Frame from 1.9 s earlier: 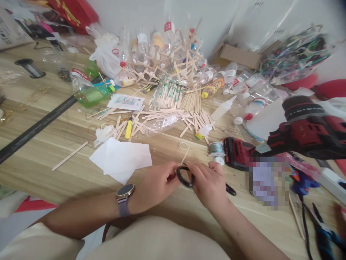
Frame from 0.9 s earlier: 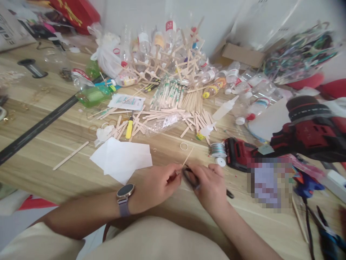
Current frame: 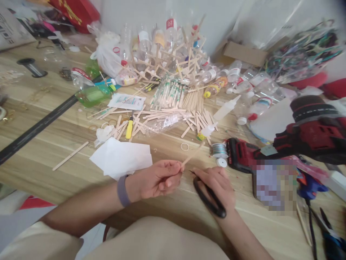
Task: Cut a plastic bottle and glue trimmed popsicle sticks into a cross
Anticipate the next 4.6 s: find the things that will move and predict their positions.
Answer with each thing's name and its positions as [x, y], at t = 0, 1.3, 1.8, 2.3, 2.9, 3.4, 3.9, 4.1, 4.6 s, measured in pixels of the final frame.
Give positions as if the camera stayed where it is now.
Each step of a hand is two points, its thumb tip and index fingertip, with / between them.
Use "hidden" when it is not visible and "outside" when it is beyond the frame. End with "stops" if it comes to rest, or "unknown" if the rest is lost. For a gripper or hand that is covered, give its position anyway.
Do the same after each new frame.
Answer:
black-handled scissors: [205, 192] [203, 177] [200, 178] [205, 175] [204, 178] [201, 190] [226, 174] [211, 188] [203, 188]
wooden popsicle stick: [188, 160] [188, 165] [188, 167] [187, 170] [191, 169] [194, 167] [189, 159] [192, 164] [188, 166]
left hand: [184, 166]/[179, 174] [181, 175]/[183, 180] [182, 177]/[184, 181] [190, 176]/[185, 177] [189, 176]/[186, 178] [185, 172]/[184, 175] [185, 169]/[186, 167] [185, 171]/[188, 170] [185, 171]/[181, 181]
right hand: [197, 175]/[190, 175] [192, 173]/[188, 177] [187, 169]/[190, 181] [191, 169]/[196, 184] [192, 171]/[194, 182] [190, 170]/[190, 181] [206, 167]/[206, 172] [205, 173]/[196, 170] [205, 172]/[194, 171]

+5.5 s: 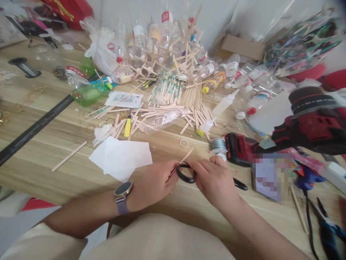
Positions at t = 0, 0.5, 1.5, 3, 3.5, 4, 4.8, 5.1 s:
black-handled scissors: [194, 176] [199, 187] [203, 187] [201, 183] [227, 170] [220, 162] [206, 163] [207, 163]
wooden popsicle stick: [184, 159] [185, 162] [184, 169] [178, 146] [199, 155] [197, 162] [186, 161] [186, 161]
left hand: [180, 170]/[184, 170] [178, 172]/[188, 163] [182, 175]/[195, 158] [175, 157]/[181, 145] [183, 159]/[187, 172] [185, 162]/[188, 181] [183, 165]/[181, 182] [182, 165]/[181, 183]
right hand: [195, 164]/[187, 167] [185, 162]/[187, 173] [189, 162]/[192, 176] [191, 172]/[189, 179] [213, 163]/[207, 165] [203, 151]/[204, 160] [191, 160]/[194, 171] [193, 160]/[194, 166]

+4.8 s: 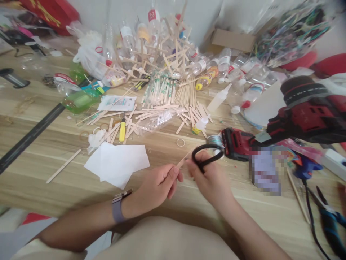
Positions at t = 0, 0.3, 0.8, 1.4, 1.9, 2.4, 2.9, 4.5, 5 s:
black-handled scissors: [201, 163] [202, 163] [197, 170] [215, 167] [206, 161] [207, 166] stops
wooden popsicle stick: [182, 162] [183, 161] [184, 160] [181, 153] [185, 157] [164, 141] [175, 155] hidden [184, 168]
thin bamboo skewer: hidden hidden hidden hidden hidden hidden hidden [176, 90] [138, 94]
left hand: [179, 166]/[179, 184] [178, 166]/[179, 184] [179, 166]/[178, 184] [176, 160]/[178, 164] [175, 161]/[170, 179] [161, 150]/[156, 164] [171, 153]/[168, 177] [185, 91]/[181, 92] [162, 94]/[161, 92]
right hand: [187, 160]/[191, 171] [188, 160]/[190, 166] [186, 163]/[187, 169] [200, 161]/[209, 172] [196, 161]/[202, 163] [175, 191]/[172, 195] [177, 162]/[174, 160] unknown

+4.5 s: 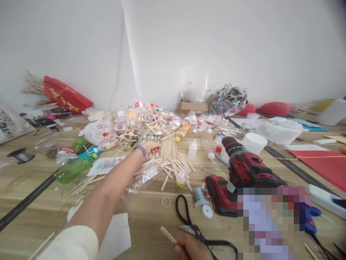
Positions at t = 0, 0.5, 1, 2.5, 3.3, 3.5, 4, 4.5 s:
wooden popsicle stick: hidden [169, 242] [178, 231] [170, 234] [169, 236] [169, 239] [168, 247] [175, 259]
thin bamboo skewer: [158, 147] [113, 172] outside outside outside outside outside outside
left hand: [164, 147]/[162, 147] [130, 169]/[132, 165] [132, 239]/outside [169, 247]/outside [170, 243]/outside [169, 245]/outside outside outside

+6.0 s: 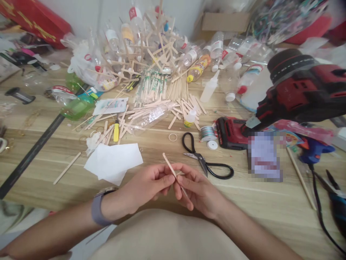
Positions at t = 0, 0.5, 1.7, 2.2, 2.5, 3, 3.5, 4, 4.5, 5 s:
wooden popsicle stick: [176, 178] [173, 180] [174, 191] [173, 181] [170, 187] [169, 187] [175, 180] [153, 149] [151, 148] [148, 146]
thin bamboo skewer: [135, 204] [135, 206] [131, 197] [133, 197] [130, 194] [127, 188] [123, 183] [113, 157] [111, 154] [107, 153]
left hand: [179, 176]/[181, 180] [181, 186]/[176, 192] [170, 180]/[166, 190] [172, 181]/[170, 192] [174, 187]/[170, 193] [173, 183]/[169, 190] [169, 178]/[169, 186] [149, 149]/[151, 152] [145, 143]/[147, 147] [145, 139]/[145, 148]
right hand: [176, 176]/[166, 171] [181, 186]/[169, 182] [184, 173]/[172, 167] [170, 189]/[161, 174] [176, 182]/[167, 187] [173, 184]/[169, 188] [175, 175]/[175, 179] [179, 165]/[177, 169] [184, 161]/[181, 162] [186, 160]/[183, 157]

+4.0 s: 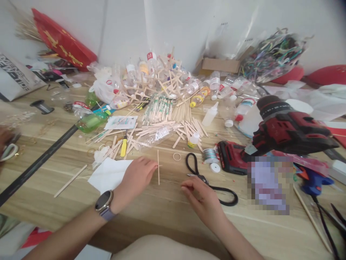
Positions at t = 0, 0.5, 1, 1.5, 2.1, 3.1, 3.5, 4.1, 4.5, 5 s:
black-handled scissors: [203, 181] [203, 181] [203, 181] [201, 176] [208, 185] [197, 195] [197, 197] [199, 197] [199, 195] [199, 203]
wooden popsicle stick: hidden hidden hidden hidden [172, 152] [183, 175] [184, 177] [184, 178] [183, 179] [183, 181]
left hand: [154, 166]/[156, 170] [151, 160]/[152, 164] [153, 156]/[151, 165] [184, 146]/[181, 140] [169, 158]/[173, 157] [176, 185]/[180, 186] [176, 187]/[181, 187] [178, 185]/[185, 194] [179, 186]/[182, 194] [177, 190]/[183, 182]
right hand: [184, 186]/[182, 191] [189, 182]/[185, 183] [191, 181]/[188, 178] [195, 177]/[196, 173] [202, 188]/[207, 188] [188, 190]/[188, 192] [188, 191]/[185, 190] [188, 190]/[185, 186] [190, 192]/[184, 184] [186, 191]/[181, 189]

